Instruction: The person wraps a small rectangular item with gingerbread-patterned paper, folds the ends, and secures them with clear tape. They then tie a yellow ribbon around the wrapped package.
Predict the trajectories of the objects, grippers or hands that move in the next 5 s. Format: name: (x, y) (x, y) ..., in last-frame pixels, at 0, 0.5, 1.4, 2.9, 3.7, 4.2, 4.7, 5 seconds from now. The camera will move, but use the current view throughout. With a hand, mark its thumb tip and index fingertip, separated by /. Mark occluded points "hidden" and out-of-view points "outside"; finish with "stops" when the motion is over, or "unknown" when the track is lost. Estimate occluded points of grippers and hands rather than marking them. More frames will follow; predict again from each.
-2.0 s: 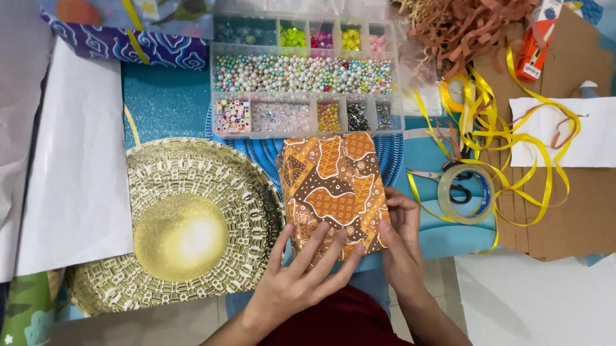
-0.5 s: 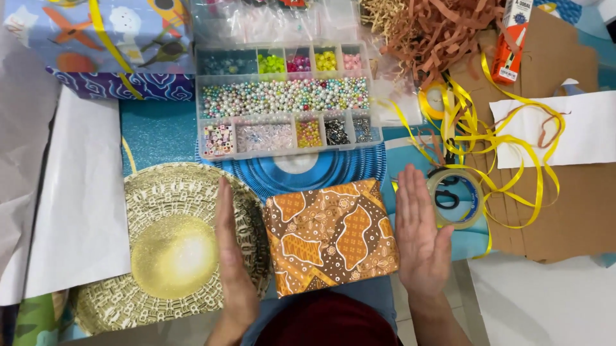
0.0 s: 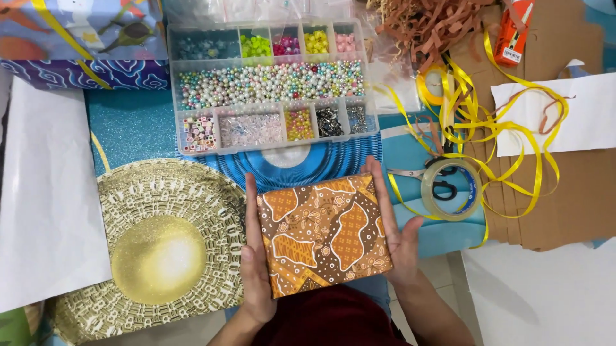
orange-brown patterned wrapped box: (324, 235) (316, 231) (305, 219) (319, 227) (319, 227) (319, 227) (329, 246) (395, 287)
long yellow ribbon: (474, 127) (474, 127) (486, 135) (470, 205) (444, 258) (430, 197) (376, 180) (357, 187)
left hand: (247, 247)/(245, 183) (323, 284)/(312, 260) (326, 301)/(332, 276) (374, 334)/(371, 332) (147, 268)/(164, 284) (219, 225)/(228, 234) (215, 231)/(224, 244) (243, 234)/(242, 241)
right hand: (419, 219)/(375, 164) (421, 229)/(371, 171) (517, 186)/(521, 176) outside unknown

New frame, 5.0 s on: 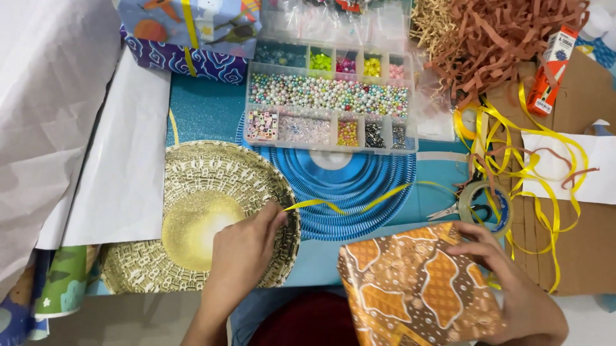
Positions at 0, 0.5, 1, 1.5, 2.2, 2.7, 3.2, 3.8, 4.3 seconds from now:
orange-brown patterned wrapped box: (420, 286) (352, 221) (338, 222) (331, 221) (333, 227) stops
long yellow ribbon: (390, 194) (486, 159) (228, 204) (222, 204) (334, 190) (405, 219) (428, 209) (469, 176) (416, 186)
left hand: (281, 218)/(277, 225) (272, 231)/(253, 257) (223, 217)/(245, 196) (226, 226)/(266, 193) (327, 219)/(326, 202) (325, 228)/(319, 218) (312, 210)/(318, 190) (370, 231)/(377, 224) (373, 229)/(373, 223)
right hand: (469, 335)/(451, 250) (390, 273)/(414, 207) (375, 269)/(390, 207) (365, 270)/(381, 207) (390, 230)/(392, 226) (406, 218)/(400, 217) (439, 201)/(437, 197) (450, 183)/(443, 180) (397, 196)/(405, 179)

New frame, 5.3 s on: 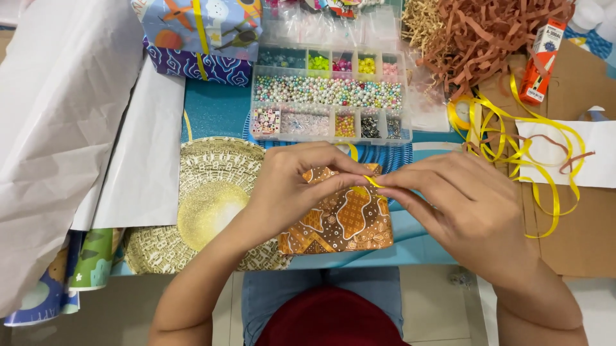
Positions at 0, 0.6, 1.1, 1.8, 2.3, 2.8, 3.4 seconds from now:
long yellow ribbon: (373, 182) (353, 185) (331, 172) (343, 184) (341, 202) (326, 219) (323, 154)
left hand: (364, 179)/(368, 178) (335, 166)/(347, 160) (302, 156)/(314, 156) (256, 153)/(260, 138) (333, 173)/(352, 155) (392, 155)/(395, 164) (368, 192)/(382, 189)
right hand: (380, 193)/(387, 179) (381, 183)/(385, 179) (336, 204)/(329, 199) (362, 194)/(363, 192) (351, 205)/(352, 200) (345, 215)/(344, 211) (351, 213)/(356, 214)

